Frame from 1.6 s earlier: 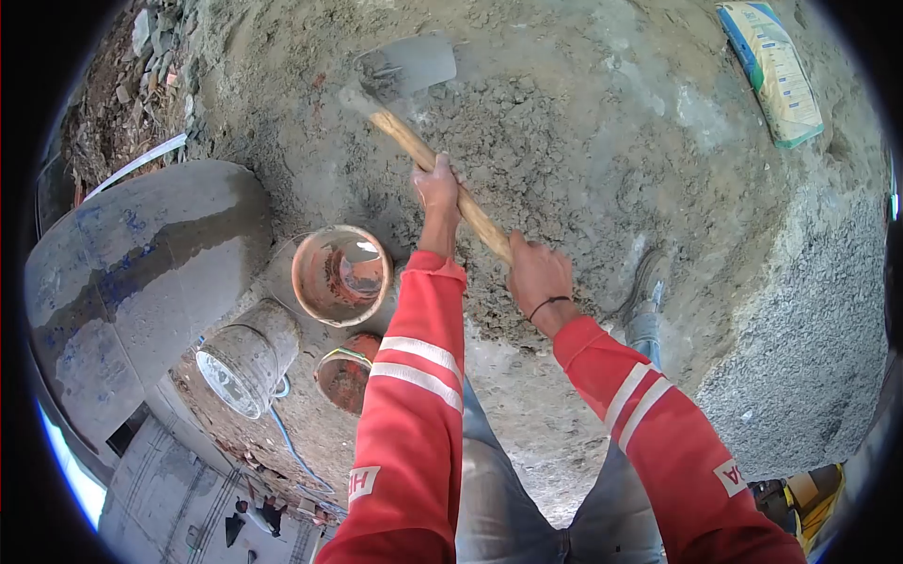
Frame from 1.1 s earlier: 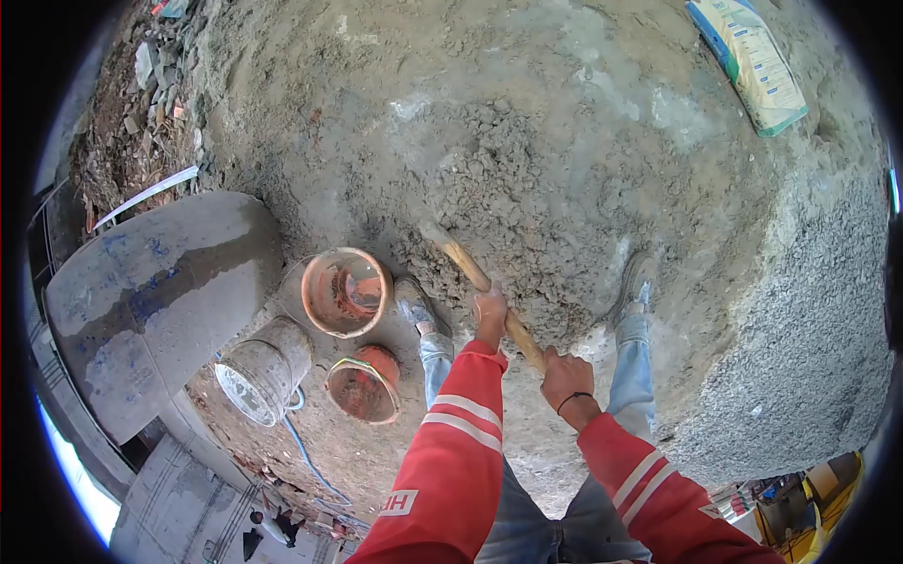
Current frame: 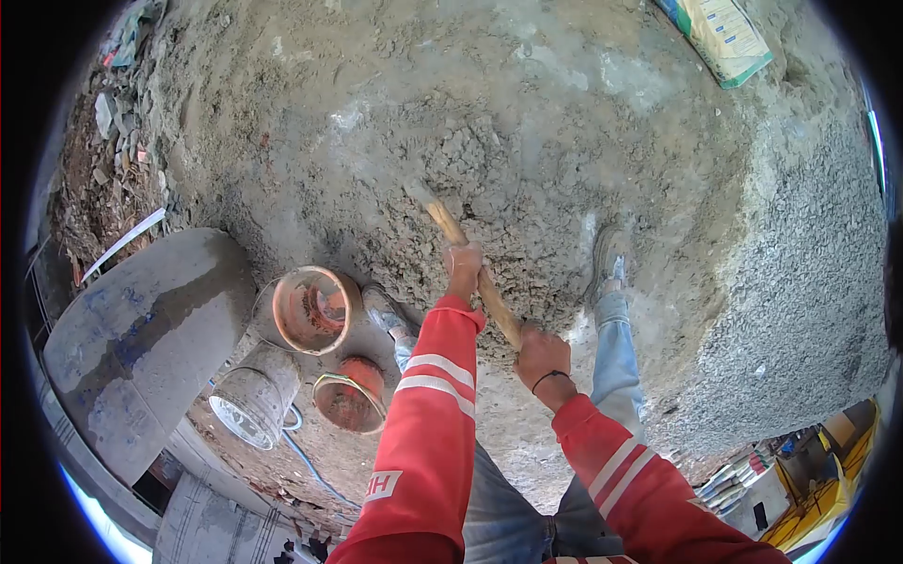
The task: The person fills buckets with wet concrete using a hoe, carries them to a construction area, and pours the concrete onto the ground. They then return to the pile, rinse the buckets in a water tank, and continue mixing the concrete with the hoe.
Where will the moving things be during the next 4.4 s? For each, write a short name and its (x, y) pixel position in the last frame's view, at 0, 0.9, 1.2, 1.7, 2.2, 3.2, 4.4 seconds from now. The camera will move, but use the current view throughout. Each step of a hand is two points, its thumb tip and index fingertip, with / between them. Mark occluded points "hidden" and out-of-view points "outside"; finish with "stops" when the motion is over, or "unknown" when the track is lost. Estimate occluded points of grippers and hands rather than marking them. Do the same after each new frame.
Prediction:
wooden-handled hoe: (456, 237) (503, 95) (507, 185) (546, 373) (416, 216) (294, 235) (408, 274)
left hand: (476, 237)/(477, 245) (507, 103)/(499, 110) (521, 199)/(506, 206) (571, 355)/(567, 358) (426, 202)/(424, 208) (303, 218)/(298, 226) (417, 252)/(421, 257)
right hand: (521, 354)/(527, 336) (550, 203)/(554, 190) (538, 308)/(543, 297) (677, 440)/(680, 432) (492, 338)/(491, 320) (366, 324)/(368, 308) (499, 345)/(494, 329)

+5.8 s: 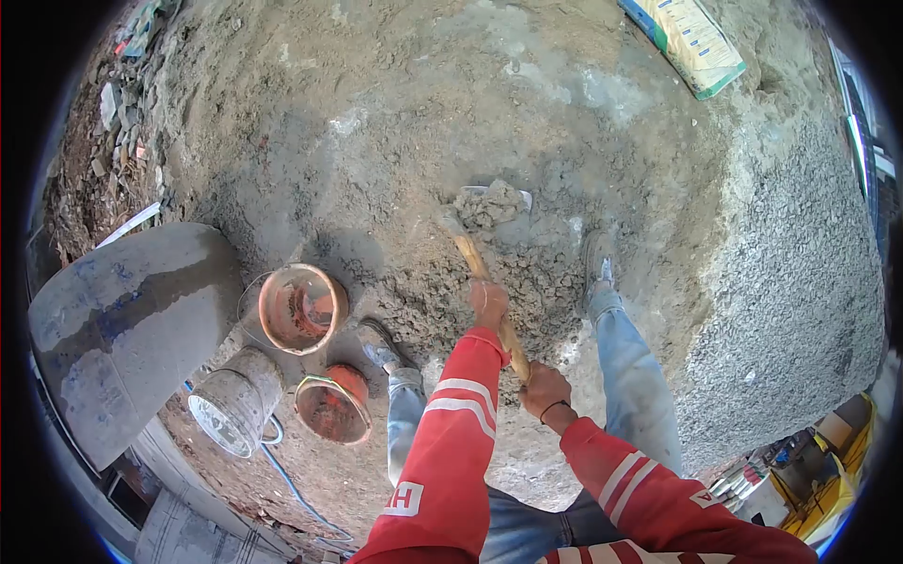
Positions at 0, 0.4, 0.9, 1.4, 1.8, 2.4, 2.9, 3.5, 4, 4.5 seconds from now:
wooden-handled hoe: (477, 268) (491, 406) (584, 198) (527, 322) (558, 362) (573, 385) (524, 447) (500, 378) (354, 449) (314, 373)
left hand: (495, 280)/(483, 279) (515, 430)/(496, 423) (590, 206)/(571, 202) (526, 340)/(512, 335) (574, 405)/(558, 396) (571, 400)/(561, 390) (556, 428)/(551, 435) (515, 363)/(515, 364) (377, 397)/(383, 403) (330, 368)/(320, 363)
right hand: (524, 387)/(531, 373) (514, 522)/(524, 513) (598, 305)/(603, 293) (537, 439)/(546, 427) (558, 487)/(568, 476) (558, 488)/(560, 489) (638, 456)/(639, 450) (534, 476)/(546, 465) outside/(397, 556) (408, 450)/(408, 439)

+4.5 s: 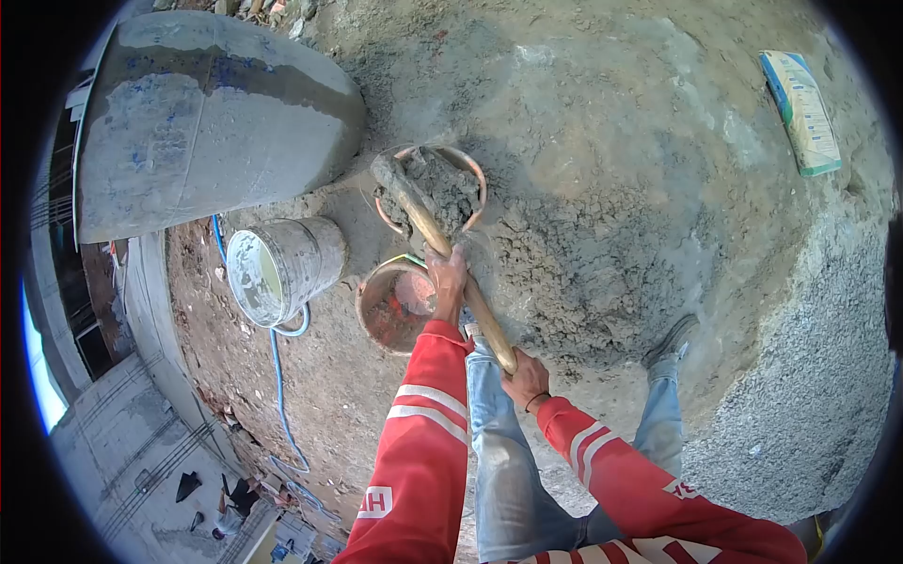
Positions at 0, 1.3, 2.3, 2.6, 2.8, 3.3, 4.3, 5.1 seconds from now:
wooden-handled hoe: (437, 240) (557, 286) (570, 334) (568, 335) (532, 315) (404, 252) (603, 322) (625, 348)
red-orange bucket with yellow-green handle: (398, 302) (398, 302) (398, 302) (398, 302) (398, 302) (398, 302) (401, 298) (142, 428)
left hand: (458, 242)/(439, 238) (579, 263)/(578, 268) (591, 328)/(589, 331) (585, 318)/(582, 325) (544, 286)/(541, 294) (454, 259)/(442, 263) (400, 334)/(397, 334) (88, 342)/(97, 332)
right hand: (505, 364)/(510, 351) (606, 481)/(623, 458) (610, 432)/(620, 421) (590, 443)/(610, 434) (553, 499)/(579, 479) (531, 375)/(536, 361) (565, 401)/(578, 372) outside

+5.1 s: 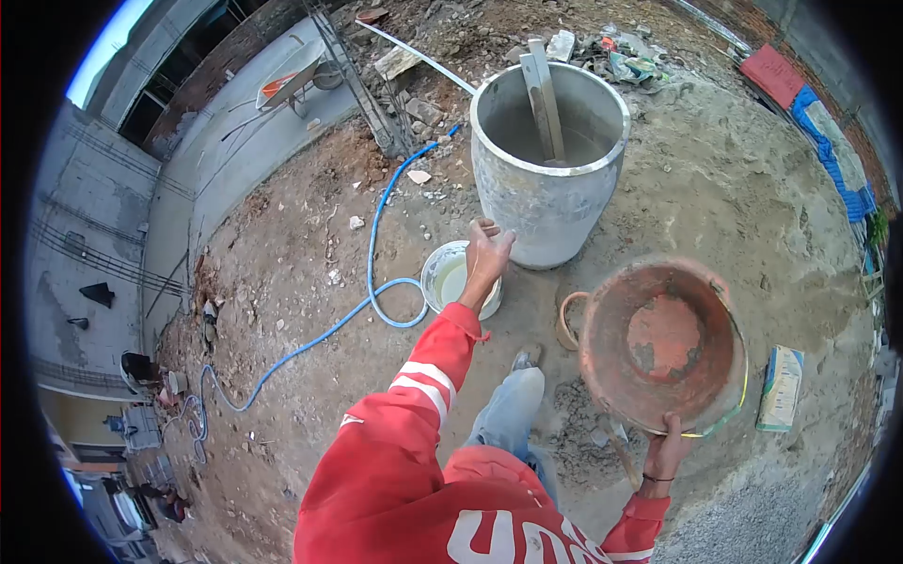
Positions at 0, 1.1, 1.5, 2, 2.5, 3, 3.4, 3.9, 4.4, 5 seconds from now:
red-orange bucket with yellow-green handle: (660, 345) (555, 160) (541, 136) (611, 61) (674, 386) (622, 552) (607, 552) (624, 547) (585, 533) (635, 490)
left hand: (512, 230)/(488, 221) (490, 140)/(478, 140) (489, 128)/(473, 135) (495, 133)/(479, 136) (479, 146)/(471, 138) (461, 354)/(455, 339) (487, 349)/(488, 338) (460, 386)/(459, 378) (467, 393)/(467, 384) (442, 367)/(444, 360)
right hand: (670, 413)/(684, 398) (556, 178)/(560, 152) (568, 136)/(581, 117) (632, 87)/(666, 77) (633, 434)/(651, 447) (598, 563)/outside outside outside (560, 545)/(559, 541) (611, 525)/(617, 521)

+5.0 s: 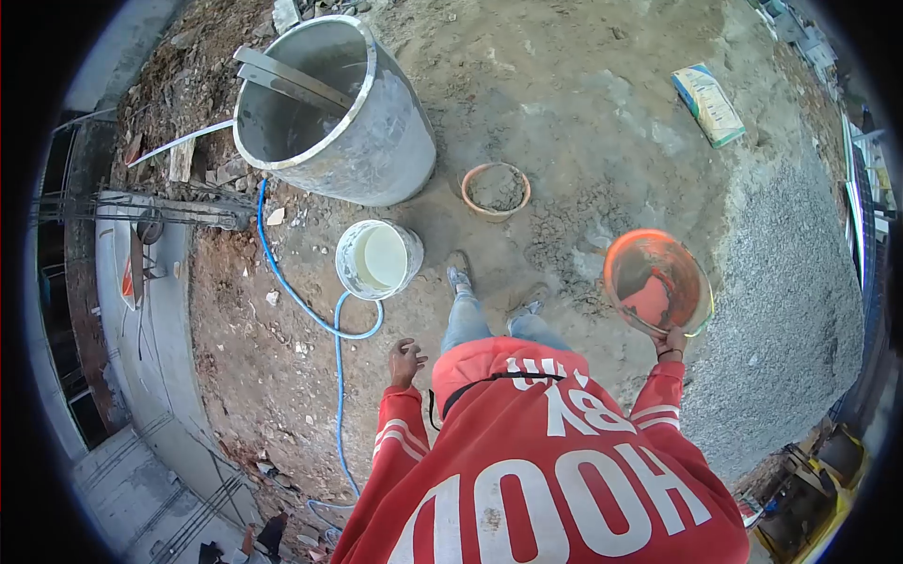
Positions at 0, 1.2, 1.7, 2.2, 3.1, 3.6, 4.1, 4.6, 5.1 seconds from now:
wooden-handled hoe: (624, 262) (624, 262) (624, 262) (624, 262) (624, 262) (624, 262) (598, 260) (553, 264) (606, 275)
red-orange bucket with yellow-green handle: (656, 283) (720, 266) (695, 268) (666, 220) (706, 162) (492, 271) (485, 300) stops
left hand: (415, 343)/(412, 336) (454, 373)/(450, 371) (463, 346)/(457, 341) (409, 305)/(408, 303) (548, 255)/(542, 250) (499, 295)/(502, 294) (508, 305)/(516, 312) (542, 244)/(543, 246) (606, 258)/(606, 259)
right hand: (664, 325)/(666, 318) (733, 293)/(751, 289) (708, 304)/(704, 298) (685, 236)/(707, 222) (720, 201)/(725, 197) (633, 277)/(639, 254) (632, 304)/(634, 302) (623, 275)/(621, 270) (675, 272)/(674, 269)

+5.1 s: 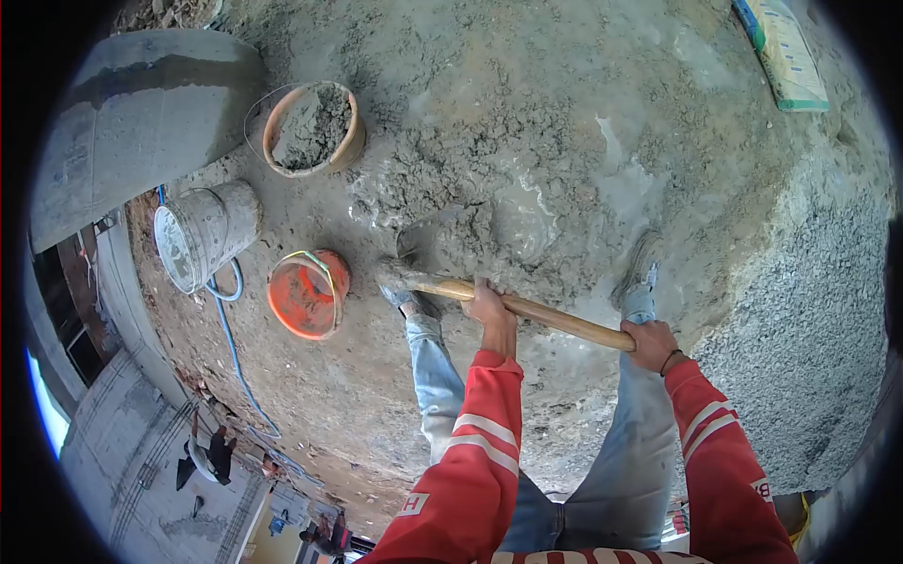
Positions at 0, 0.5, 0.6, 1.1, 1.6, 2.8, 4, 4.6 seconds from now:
wooden-handled hoe: (487, 296) (443, 250) (480, 257) (480, 191) (518, 156) (631, 155) (444, 164) (422, 215)
left hand: (481, 273)/(479, 276) (426, 218)/(431, 222) (475, 229)/(468, 238) (497, 172)/(484, 177) (565, 150)/(553, 148) (666, 158)/(659, 158) (456, 158)/(438, 155) (449, 240)/(417, 229)
right hand: (627, 342)/(628, 332) (546, 332)/(547, 314) (586, 354)/(588, 340) (540, 345)/(547, 331) (566, 347)/(579, 327) (646, 289)/(659, 278) (470, 304)/(478, 292) (496, 366)/(498, 354)

